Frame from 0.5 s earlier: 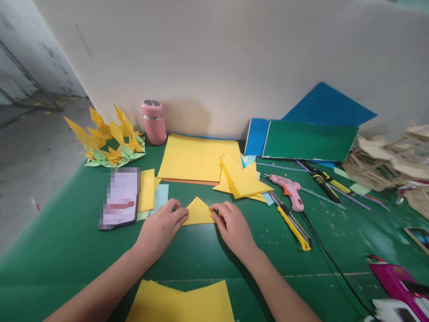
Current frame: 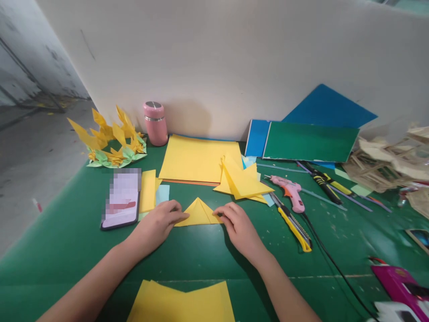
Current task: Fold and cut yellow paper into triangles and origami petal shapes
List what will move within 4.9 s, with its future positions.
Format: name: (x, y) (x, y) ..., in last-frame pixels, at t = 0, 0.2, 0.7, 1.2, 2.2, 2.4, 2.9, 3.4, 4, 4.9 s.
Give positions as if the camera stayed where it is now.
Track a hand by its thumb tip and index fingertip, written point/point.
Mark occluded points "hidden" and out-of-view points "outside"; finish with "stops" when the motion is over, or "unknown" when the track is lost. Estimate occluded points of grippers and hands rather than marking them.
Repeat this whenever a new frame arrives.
folded yellow origami paper: (199, 214) (199, 214) (198, 214) (200, 215) (202, 219) (207, 213) (209, 215) (208, 217) (204, 220) (202, 224)
left hand: (175, 215)/(188, 220) (170, 217)/(189, 220) (187, 221)/(188, 218) (188, 220)/(192, 219) (189, 222)/(193, 204) (192, 217)/(190, 211) (194, 211)/(186, 212) (190, 208)/(184, 215) (190, 218)/(188, 212) (191, 223)/(198, 217)
right hand: (223, 215)/(213, 216) (224, 216)/(211, 219) (213, 227)/(196, 223) (214, 214)/(209, 203) (210, 222)/(211, 207) (213, 217)/(212, 210) (211, 219)/(210, 214) (211, 220)/(211, 219) (209, 222)/(205, 213) (211, 221)/(207, 215)

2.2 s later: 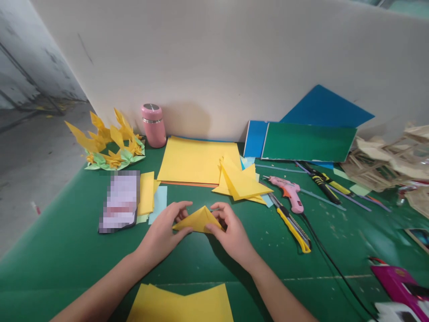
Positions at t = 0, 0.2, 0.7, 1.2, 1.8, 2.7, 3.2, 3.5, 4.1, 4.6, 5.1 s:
left hand: (188, 224)/(192, 206) (190, 219)/(188, 213) (192, 214)/(184, 214) (188, 210)/(183, 217) (188, 220)/(186, 214) (189, 225)/(197, 219) (189, 219)/(195, 223) (191, 220)/(193, 228) (195, 229)/(199, 235) (196, 232)/(200, 237) (187, 242)/(203, 237)
right hand: (208, 224)/(209, 209) (212, 218)/(210, 212) (210, 221)/(208, 216) (209, 222)/(210, 221) (207, 224)/(203, 215) (210, 222)/(206, 217) (212, 222)/(206, 228) (212, 223)/(204, 230) (211, 226)/(205, 232) (214, 227)/(205, 230) (217, 229)/(206, 230)

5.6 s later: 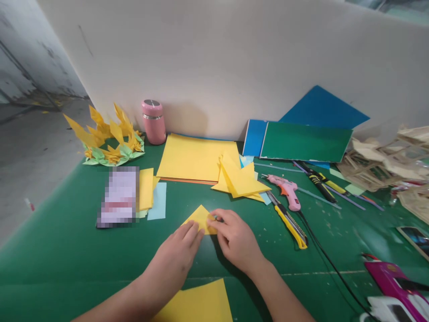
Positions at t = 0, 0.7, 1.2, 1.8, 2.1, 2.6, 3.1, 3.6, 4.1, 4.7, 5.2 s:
folded yellow origami paper: (201, 219) (194, 215) (192, 205) (195, 186) (201, 193) (206, 186) stops
yellow square paper sheet: (244, 182) (244, 182) (244, 182) (244, 182) (244, 182) (241, 177) (232, 176) (201, 217) (208, 224) (198, 218) (200, 216)
left hand: (183, 256)/(205, 235) (173, 183)/(179, 176) (176, 179)/(180, 176) (177, 175)/(181, 178) (176, 182)/(180, 183) (210, 230)/(214, 215) (222, 224)/(224, 207) (197, 203)/(192, 185) (200, 206)/(196, 200) (182, 208)/(184, 200) (181, 203)/(192, 208)
right hand: (217, 226)/(202, 225) (201, 227)/(192, 222) (196, 215)/(193, 203) (194, 191)/(194, 186) (210, 191)/(202, 189) (238, 189)/(229, 187) (241, 187)/(232, 187) (208, 223)/(210, 233) (234, 198)/(237, 211) (219, 215)/(211, 198) (214, 222)/(208, 222)

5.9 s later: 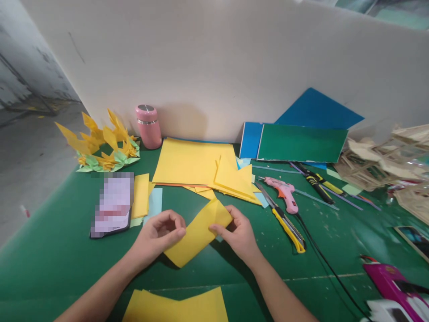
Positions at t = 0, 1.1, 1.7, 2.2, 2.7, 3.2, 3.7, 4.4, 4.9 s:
yellow square paper sheet: (198, 233) (201, 224) (199, 230) (201, 239) stops
left hand: (191, 228)/(180, 232) (193, 222)/(190, 224) (189, 228)/(193, 222) (189, 235)/(198, 214) (190, 236)/(200, 218) (188, 234)/(199, 219) (191, 233)/(199, 235) (191, 235)/(200, 234) (198, 239)/(200, 239)
right hand: (209, 225)/(216, 217) (203, 226)/(197, 222) (205, 220)/(201, 225) (209, 217)/(212, 228) (209, 217)/(214, 230) (211, 218)/(216, 225) (209, 221)/(209, 219) (198, 238)/(195, 216) (197, 238)/(197, 215)

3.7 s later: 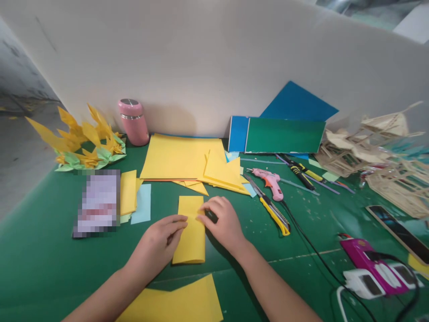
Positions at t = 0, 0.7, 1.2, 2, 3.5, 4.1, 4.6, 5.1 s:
left hand: (180, 226)/(189, 227) (181, 228)/(190, 227) (187, 231)/(190, 232) (182, 227)/(190, 228) (191, 234)/(196, 222) stops
right hand: (199, 213)/(199, 211) (189, 230)/(185, 209) (188, 231)/(187, 208) (189, 230)/(187, 209) (199, 216)/(197, 200) (202, 198)/(208, 196) (196, 259)/(204, 234) (207, 192)/(211, 198)

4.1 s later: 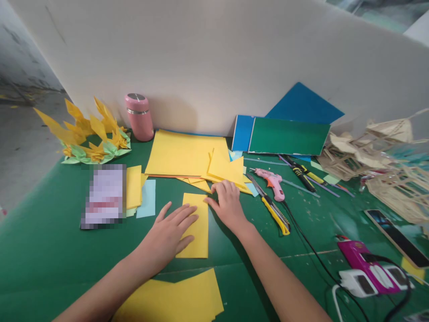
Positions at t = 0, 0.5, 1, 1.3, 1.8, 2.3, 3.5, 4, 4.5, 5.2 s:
yellow square paper sheet: (195, 226) (195, 226) (195, 226) (194, 226) (188, 228) (188, 228) (187, 232) (193, 223) (196, 224) (198, 224)
left hand: (192, 232)/(198, 220) (193, 233)/(198, 221) (192, 232)/(198, 221) (188, 232)/(196, 216) (186, 232)/(186, 214) (187, 233)/(187, 212) (188, 207)/(187, 198) (186, 213)/(188, 215) (192, 217)/(187, 219) (195, 222)/(184, 215)
right hand: (205, 196)/(210, 195) (198, 255)/(207, 231) (210, 191)/(214, 197) (209, 209)/(203, 201) (191, 223)/(188, 208) (197, 220)/(194, 201) (196, 234)/(187, 236) (201, 219)/(209, 231) (207, 218)/(209, 210) (207, 217)/(210, 228)

